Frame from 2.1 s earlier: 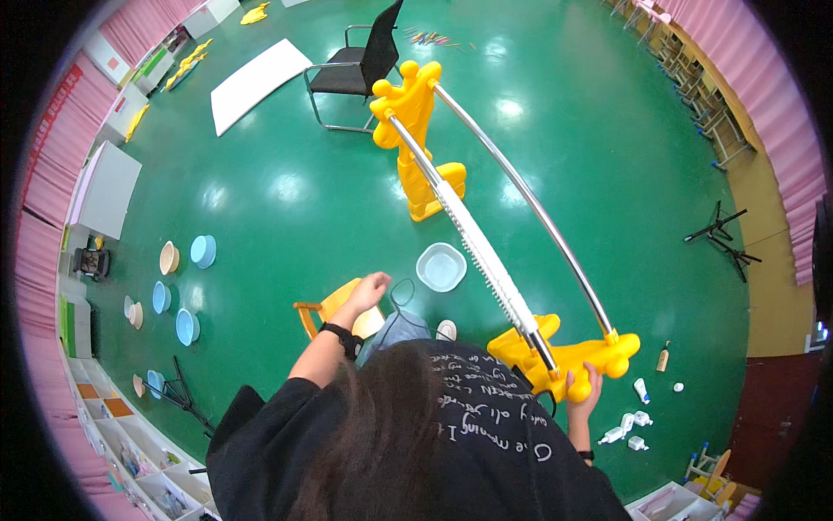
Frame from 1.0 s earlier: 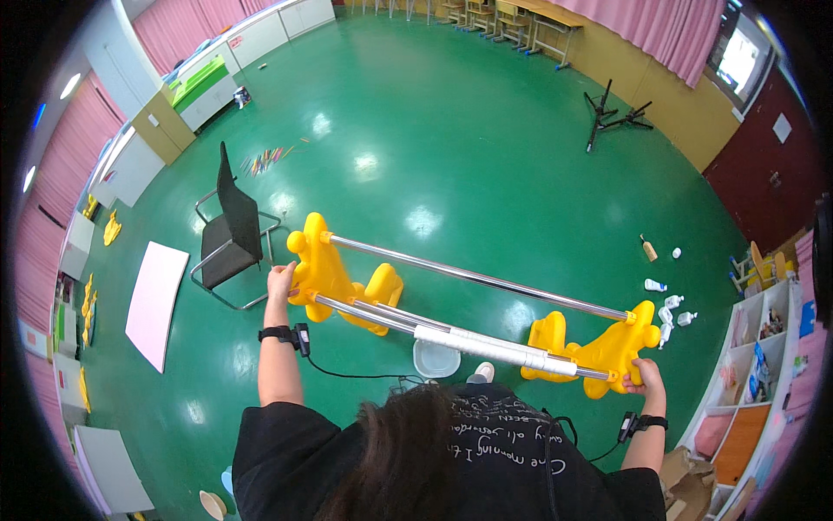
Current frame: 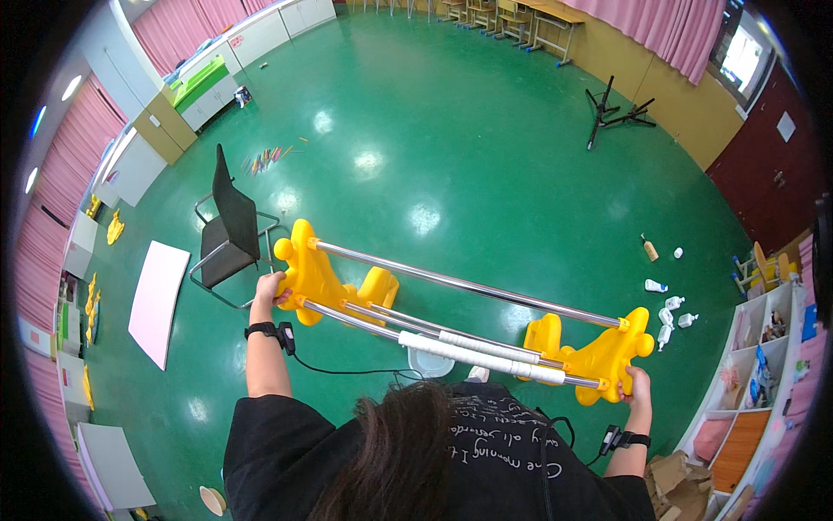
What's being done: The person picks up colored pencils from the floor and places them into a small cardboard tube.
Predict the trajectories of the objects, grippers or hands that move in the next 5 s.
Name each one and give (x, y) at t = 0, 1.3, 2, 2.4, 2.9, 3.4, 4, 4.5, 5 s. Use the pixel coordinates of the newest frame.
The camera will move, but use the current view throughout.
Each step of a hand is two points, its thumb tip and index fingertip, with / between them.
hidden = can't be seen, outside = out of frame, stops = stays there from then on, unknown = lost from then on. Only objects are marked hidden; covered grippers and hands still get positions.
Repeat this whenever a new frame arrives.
yellow giraffe towel rack with metal bars: (458, 326) (454, 328) (473, 327) (504, 305) (516, 259) (497, 185) (484, 103) (462, 70) (435, 49)
left hand: (283, 274)/(286, 279) (280, 280)/(285, 276) (274, 271)/(278, 270) (280, 246)/(284, 249) (320, 221)/(324, 223) (335, 172)/(335, 179) (339, 113)/(340, 120) (339, 104)/(341, 107) (330, 82)/(331, 86)
right hand: (630, 367)/(625, 368) (634, 369)/(631, 366) (639, 370)/(635, 367) (661, 344)/(652, 342) (687, 307)/(678, 307) (665, 218)/(659, 224) (618, 115)/(613, 122) (573, 60)/(570, 66) (531, 34)/(530, 39)

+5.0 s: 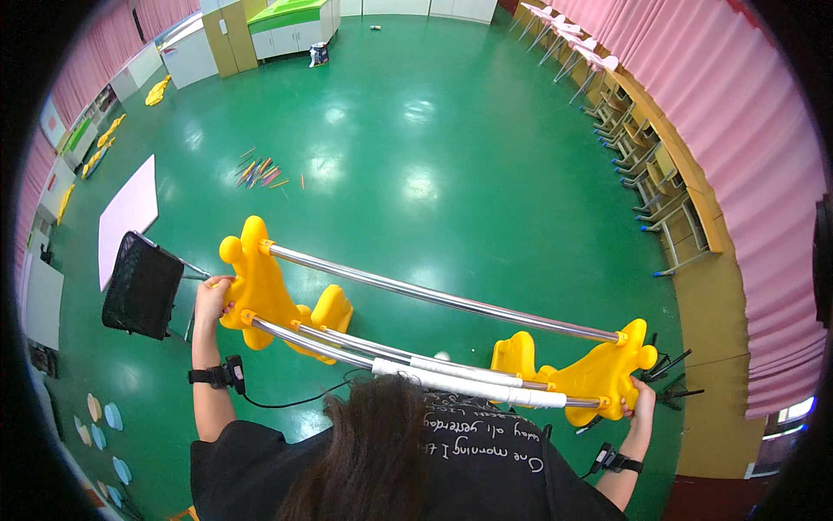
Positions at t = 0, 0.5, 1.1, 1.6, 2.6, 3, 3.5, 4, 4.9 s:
yellow giraffe towel rack with metal bars: (436, 345) (481, 221) (482, 142) (478, 95) (463, 42) (460, 32) (462, 20) (444, 10) outside
left hand: (225, 281)/(233, 280) (281, 180)/(283, 186) (322, 125)/(323, 131) (344, 78)/(345, 84) (364, 41)/(363, 46) (377, 19)/(376, 24) (389, 13)/(388, 17) (379, 8)/(376, 12) outside/(373, 3)
right hand: (638, 380)/(629, 377) (638, 260)/(631, 265) (620, 176)/(614, 181) (600, 135)/(595, 140) (547, 54)/(544, 59) (544, 56)/(541, 60) (533, 34)/(531, 39) (506, 15)/(504, 19) outside

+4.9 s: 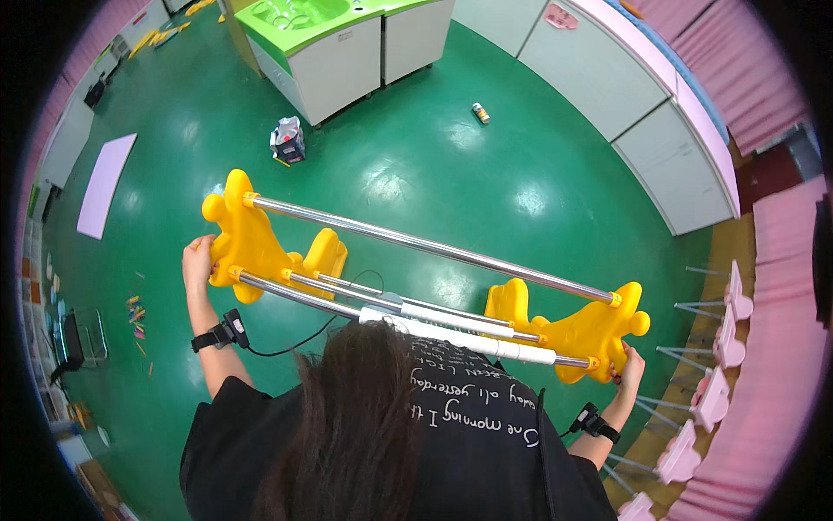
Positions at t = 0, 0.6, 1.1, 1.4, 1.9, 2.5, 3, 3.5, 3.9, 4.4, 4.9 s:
yellow giraffe towel rack with metal bars: (419, 297) (455, 195) (459, 135) (455, 110) (428, 76) (411, 52) (409, 43) (407, 42) (407, 41) stops
left hand: (208, 238)/(213, 237) (262, 128)/(261, 136) (295, 75)/(294, 83) (290, 83)/(290, 91) (283, 68)/(282, 79) (285, 55)/(285, 63) (296, 40)/(295, 47) (294, 38)/(293, 43) (297, 33)/(295, 40) (302, 28)/(299, 36) (307, 20)/(302, 30)
right hand: (630, 350)/(621, 342) (643, 236)/(633, 236) (625, 153)/(616, 156) (599, 92)/(592, 96) (547, 31)/(543, 37) (512, 4)/(509, 10) outside/(492, 2) outside/(493, 1) outside/(495, 3) (502, 1)/(500, 7) (497, 1)/(501, 7)

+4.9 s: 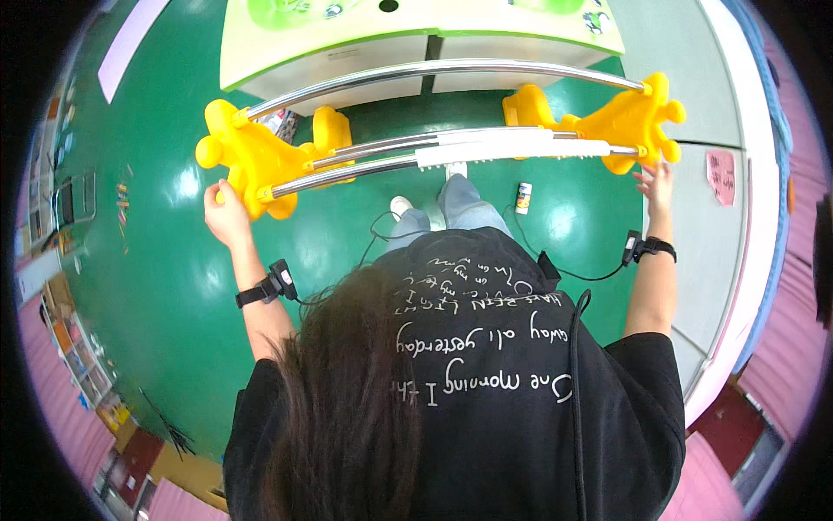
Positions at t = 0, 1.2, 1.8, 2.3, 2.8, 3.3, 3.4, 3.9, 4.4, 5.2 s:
yellow giraffe towel rack with metal bars: (436, 128) (457, 112) (457, 119) (456, 109) stops
small cardboard pencil tube: (523, 198) (523, 198) (523, 198) (523, 198) (523, 198) (523, 197) (529, 198) (562, 223) (570, 243) (379, 293)
left hand: (224, 180)/(224, 186) (494, 150)/(494, 119) (492, 143)/(479, 148) (464, 139)/(454, 133) (425, 150)/(423, 141) (449, 138)/(431, 116) (452, 147)/(430, 126) (497, 157)/(490, 156) (466, 282)/(463, 275) (408, 361)/(410, 358)
right hand: (657, 159)/(656, 159) (589, 294)/(587, 291) (574, 282)/(572, 280) (542, 222)/(543, 221) (514, 204)/(519, 206) (508, 204)/(512, 205) (509, 205)/(517, 205) (532, 232)/(545, 225) (549, 223)/(549, 213) (409, 257)/(398, 229)

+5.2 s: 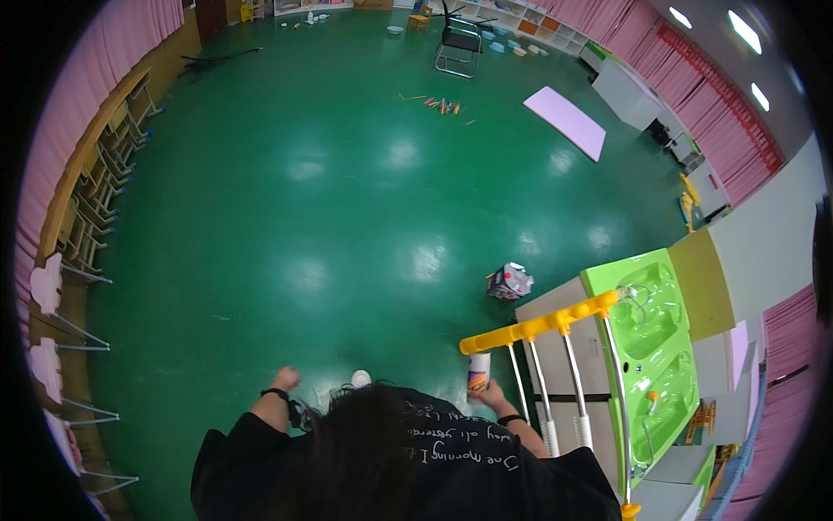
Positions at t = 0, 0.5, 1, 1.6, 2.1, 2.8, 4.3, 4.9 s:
small cardboard pencil tube: (479, 374) (489, 295) (490, 229) (488, 155) (489, 124) (472, 82) (522, 70) (529, 59)
left hand: (297, 374)/(297, 375) (326, 315)/(323, 321) (364, 230)/(362, 235) (360, 163)/(359, 168) (382, 134)/(380, 138) (369, 103)/(368, 107) (447, 64)/(445, 65) (472, 49)/(471, 51)
right hand: (466, 393)/(482, 382) (475, 321)/(486, 316) (481, 257)/(490, 259) (481, 180)/(486, 183) (484, 145)/(490, 151) (469, 99)/(476, 103) (516, 81)/(519, 88) (526, 69)/(532, 74)

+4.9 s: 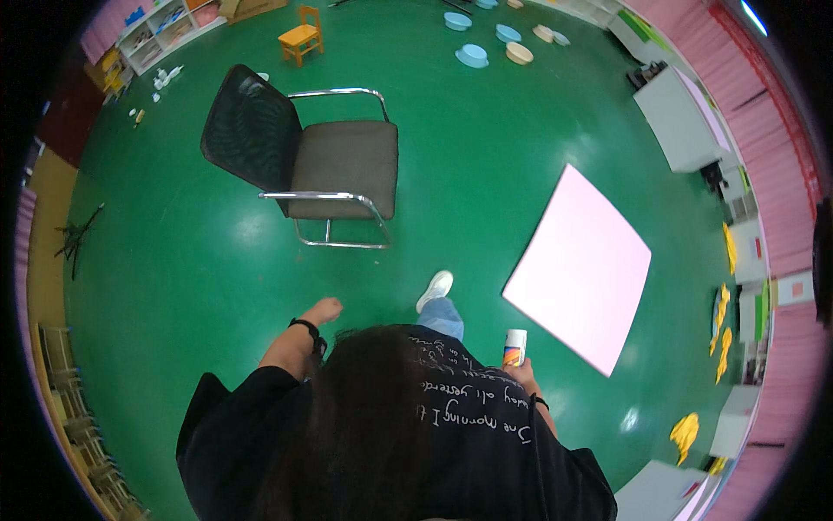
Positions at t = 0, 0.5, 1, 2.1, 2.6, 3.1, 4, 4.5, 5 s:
small cardboard pencil tube: (514, 350) (531, 226) (513, 136) (433, 30) (413, 14) outside outside outside outside
left hand: (338, 308)/(337, 314) (370, 240)/(370, 247) (378, 167)/(379, 175) (361, 79)/(363, 84) (327, 43)/(328, 47) (335, 18)/(335, 22) (307, 21)/(306, 25) stops
right hand: (500, 365)/(517, 358) (526, 240)/(537, 231) (511, 145)/(516, 143) (435, 32)/(440, 33) (412, 15)/(418, 18) outside outside outside outside

